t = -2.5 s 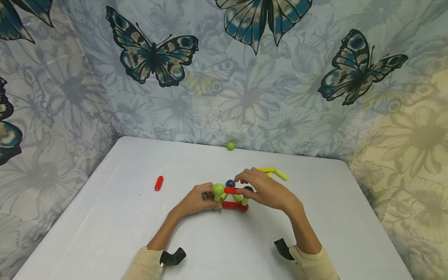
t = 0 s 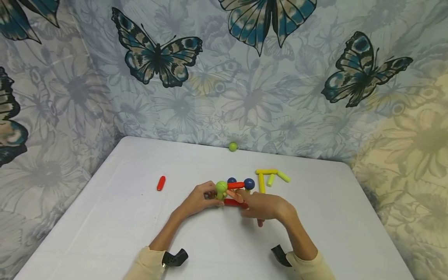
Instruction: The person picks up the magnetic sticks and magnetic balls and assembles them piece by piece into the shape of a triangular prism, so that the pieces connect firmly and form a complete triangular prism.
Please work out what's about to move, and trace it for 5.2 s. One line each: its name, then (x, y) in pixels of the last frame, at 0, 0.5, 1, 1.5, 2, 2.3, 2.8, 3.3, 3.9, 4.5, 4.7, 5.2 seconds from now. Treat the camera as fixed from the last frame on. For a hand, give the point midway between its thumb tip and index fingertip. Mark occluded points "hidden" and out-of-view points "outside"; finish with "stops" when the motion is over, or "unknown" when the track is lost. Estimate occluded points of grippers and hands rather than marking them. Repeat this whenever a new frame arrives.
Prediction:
long peach magnetic stick: (235, 196) (235, 192) (233, 191) (232, 190) (232, 185) stops
short light green magnetic stick: (271, 180) (271, 180) (271, 180) (271, 180) (271, 180) (271, 180) (271, 180) (271, 180) (273, 181) (268, 176) (260, 184) (234, 206)
left hand: (228, 201) (224, 192) (231, 202) (229, 197) (230, 189) stops
right hand: (244, 208) (261, 210) (248, 214) (250, 198) (252, 198) (253, 198) (280, 177) (285, 177) (279, 183) (274, 179) (264, 186) (239, 208)

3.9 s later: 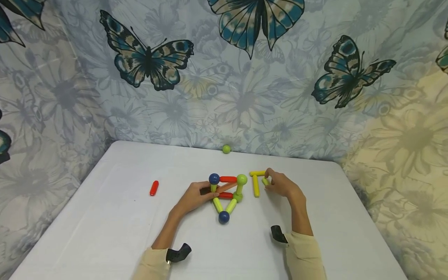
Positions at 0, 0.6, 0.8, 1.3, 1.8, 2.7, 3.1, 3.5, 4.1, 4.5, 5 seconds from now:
short light green magnetic stick: (266, 182) (261, 178) (253, 186) (227, 208) stops
green magnetic ball: (226, 149) (226, 149) (226, 149) (226, 149) (226, 149) (242, 155) (249, 157) (237, 182) (231, 200) stops
right hand: (272, 184) (267, 180) (258, 188) (233, 210) (243, 180) (241, 162) (249, 157) (239, 185) (242, 198) (268, 175) (272, 177)

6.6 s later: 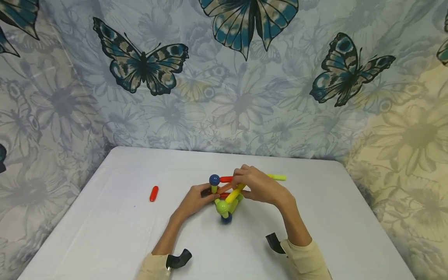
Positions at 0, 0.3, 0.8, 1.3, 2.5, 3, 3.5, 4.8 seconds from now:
short light green magnetic stick: (225, 215) (225, 214) (227, 207) (229, 205) (230, 214) stops
green magnetic ball: (223, 208) (222, 207) (227, 196) (231, 192) (235, 207) (235, 207) (235, 206) (235, 203)
long yellow magnetic stick: (234, 194) (234, 193) (245, 192) (249, 194) (264, 240) stops
short light green magnetic stick: (279, 177) (279, 177) (279, 177) (279, 177) (279, 177) (278, 179) (278, 183) (237, 191)
right hand: (244, 194) (242, 195) (254, 195) (255, 197) (275, 206) (283, 181) (284, 185) (244, 196)

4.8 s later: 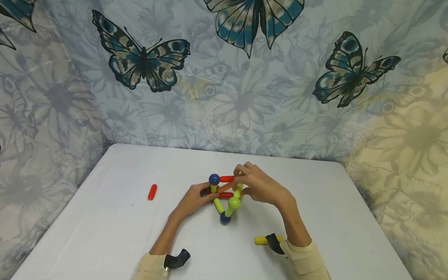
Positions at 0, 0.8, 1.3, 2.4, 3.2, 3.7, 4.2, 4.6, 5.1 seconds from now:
magnetic stick and ball structure: (227, 196) (227, 196) (227, 197) (229, 195) (228, 192) (227, 183) stops
short light green magnetic stick: (229, 212) (229, 212) (229, 213) (229, 212) (235, 206) (240, 189) stops
green magnetic ball: (234, 203) (235, 203) (234, 203) (234, 202) (241, 197) (243, 179) stops
long yellow magnetic stick: (266, 240) (266, 240) (266, 240) (266, 240) (266, 240) (266, 240) (257, 230) (227, 193) (225, 190)
short light green magnetic stick: (238, 191) (238, 190) (238, 190) (238, 189) (238, 184) (232, 170) stops
short red magnetic stick: (152, 192) (152, 192) (152, 193) (224, 194) (227, 190) (231, 181) stops
left hand: (224, 193) (224, 194) (164, 186) (229, 193) (225, 199) (225, 197) (222, 196) (223, 196) (226, 195)
right hand: (245, 196) (246, 199) (245, 198) (244, 197) (254, 195) (278, 233) (268, 234) (237, 200) (237, 200)

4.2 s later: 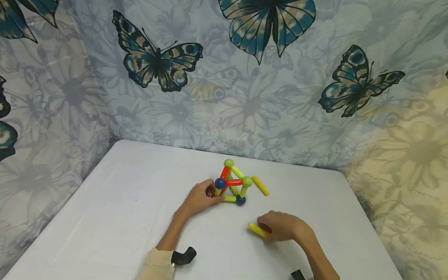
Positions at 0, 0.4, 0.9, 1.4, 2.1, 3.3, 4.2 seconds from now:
short light green magnetic stick: (244, 191) (243, 192) (242, 193) (242, 193) (222, 191) stops
green magnetic ball: (247, 181) (246, 181) (246, 182) (246, 184) (226, 185) stops
long yellow magnetic stick: (260, 231) (232, 193) (230, 191) (230, 186) hidden hidden hidden
short light green magnetic stick: (237, 172) (236, 172) (237, 173) (244, 173) (240, 185) stops
long yellow magnetic stick: (260, 185) (260, 185) (260, 185) (260, 185) (261, 185) (233, 196) (231, 192)
short red magnetic stick: (234, 183) (234, 182) (233, 183) (234, 177) (232, 174) stops
right hand: (270, 236) (240, 201) (240, 201) (248, 205) (268, 197) (246, 205) (243, 199)

